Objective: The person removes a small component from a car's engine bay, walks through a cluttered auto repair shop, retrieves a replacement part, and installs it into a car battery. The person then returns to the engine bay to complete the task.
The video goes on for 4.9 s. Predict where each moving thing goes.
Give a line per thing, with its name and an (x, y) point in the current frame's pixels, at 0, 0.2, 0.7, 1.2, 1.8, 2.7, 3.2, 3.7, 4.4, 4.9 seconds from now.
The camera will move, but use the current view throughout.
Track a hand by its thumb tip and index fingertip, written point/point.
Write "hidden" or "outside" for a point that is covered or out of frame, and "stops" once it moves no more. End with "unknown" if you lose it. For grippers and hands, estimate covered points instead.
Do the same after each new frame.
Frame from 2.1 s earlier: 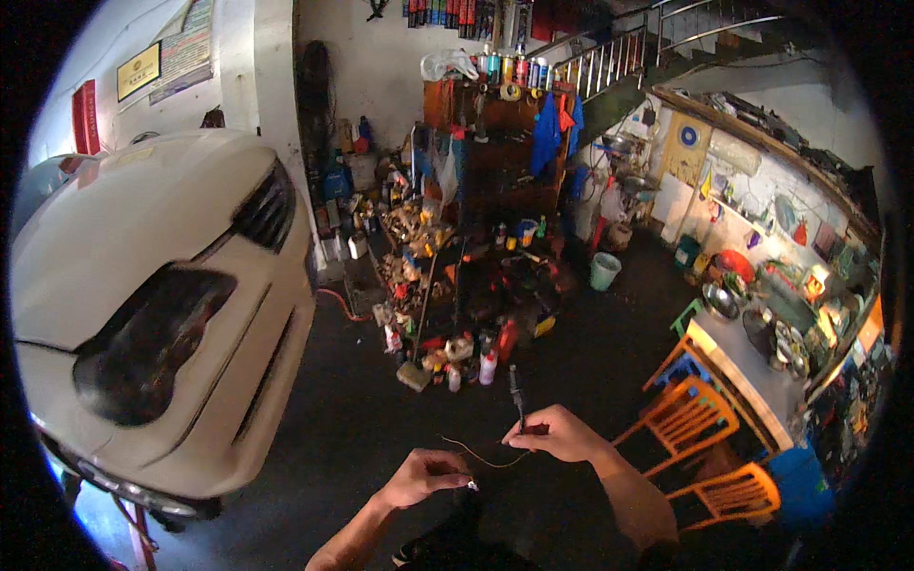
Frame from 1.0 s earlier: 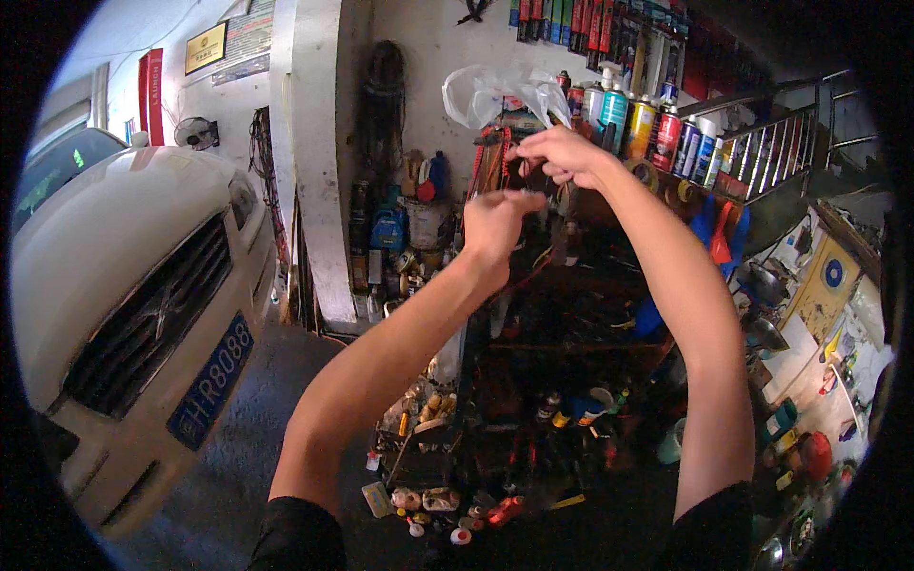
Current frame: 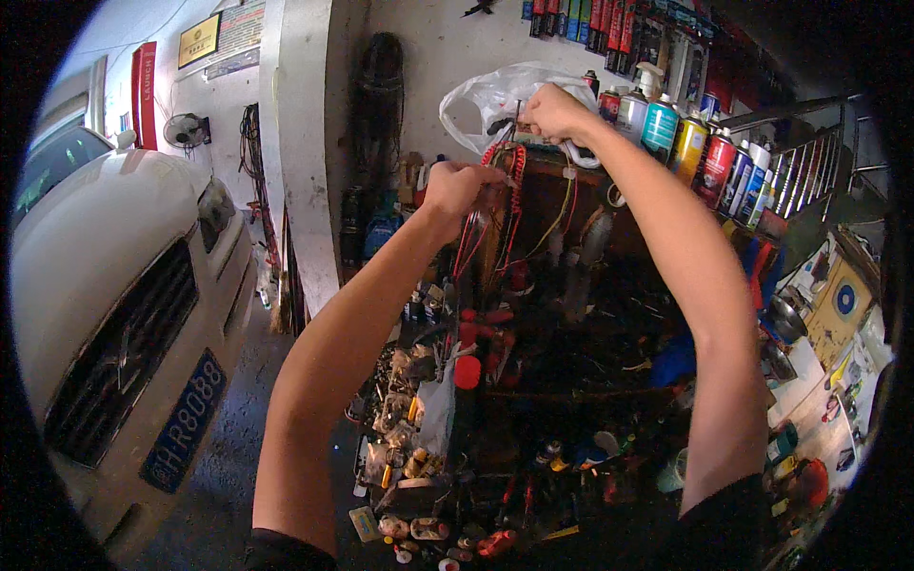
small headlight bulb: hidden (523, 194) (525, 253) outside hidden hidden hidden hidden hidden hidden
left hand: (499, 173)/(499, 179) (511, 184)/(509, 193) (512, 250)/(505, 253) unknown
right hand: (520, 115)/(525, 126) (529, 136)/(533, 141) (555, 205)/(553, 184) outside unknown

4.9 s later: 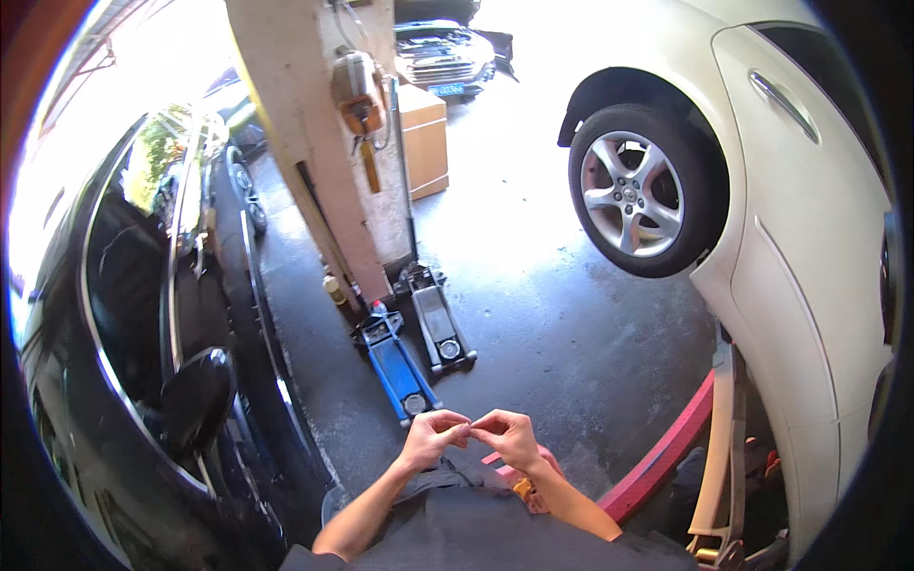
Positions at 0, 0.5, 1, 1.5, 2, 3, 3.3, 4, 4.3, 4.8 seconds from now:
small headlight bulb: (470, 427) (518, 234) (452, 183) (481, 112) (460, 103) (508, 52) (505, 55) (491, 40) (482, 38) (471, 37)
left hand: (469, 428)/(471, 425) (513, 230)/(513, 233) (450, 182)/(449, 185) (478, 110)/(478, 113) (459, 102)/(458, 102) (506, 51)/(507, 52) (503, 54)/(504, 55) (490, 40)/(490, 40) (481, 37)/(481, 38) (470, 37)/(470, 38)
right hand: (475, 431)/(474, 427) (538, 252)/(537, 254) (517, 179)/(517, 182) (505, 172)/(504, 173) (518, 111)/(517, 112) (540, 91)/(539, 92) (533, 63)/(532, 64) (492, 29)/(493, 30) (459, 8)/(458, 8) (440, 19)/(438, 20)

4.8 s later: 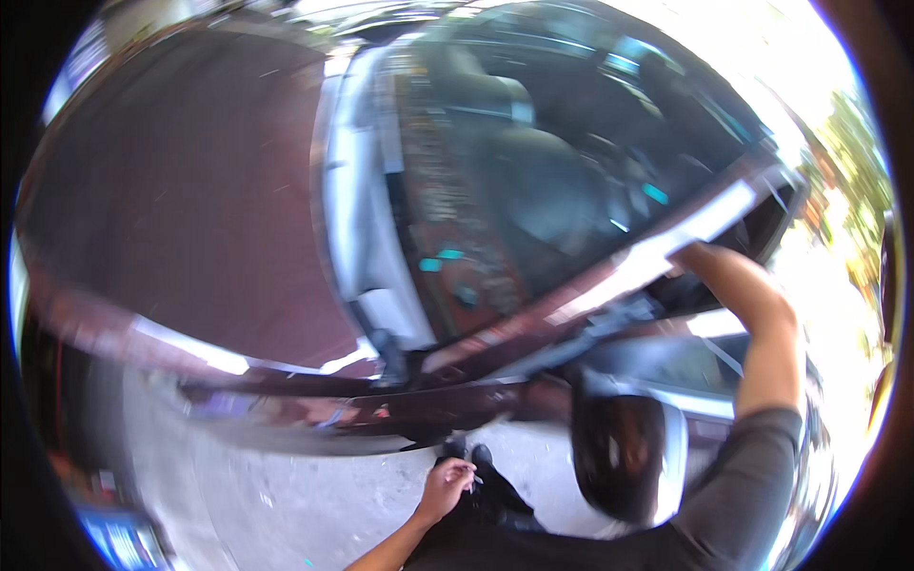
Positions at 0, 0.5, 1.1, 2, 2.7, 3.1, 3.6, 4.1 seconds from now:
small headlight bulb: (474, 480) hidden hidden (284, 485) (116, 357) (120, 284) (178, 258) hidden
left hand: (472, 473)/(475, 471) (467, 454)/(469, 455) (462, 447)/(465, 447) (282, 486)/(287, 478) (117, 362)/(115, 355) (119, 286)/(121, 281) (175, 261)/(178, 260) (179, 296)/(178, 299)
right hand: (686, 272)/(686, 270) (687, 261)/(680, 256) (674, 252)/(667, 247) (341, 533)/(336, 501) (175, 352)/(179, 349) (192, 356)/(193, 371) (182, 365)/(180, 376) (175, 367)/(170, 376)

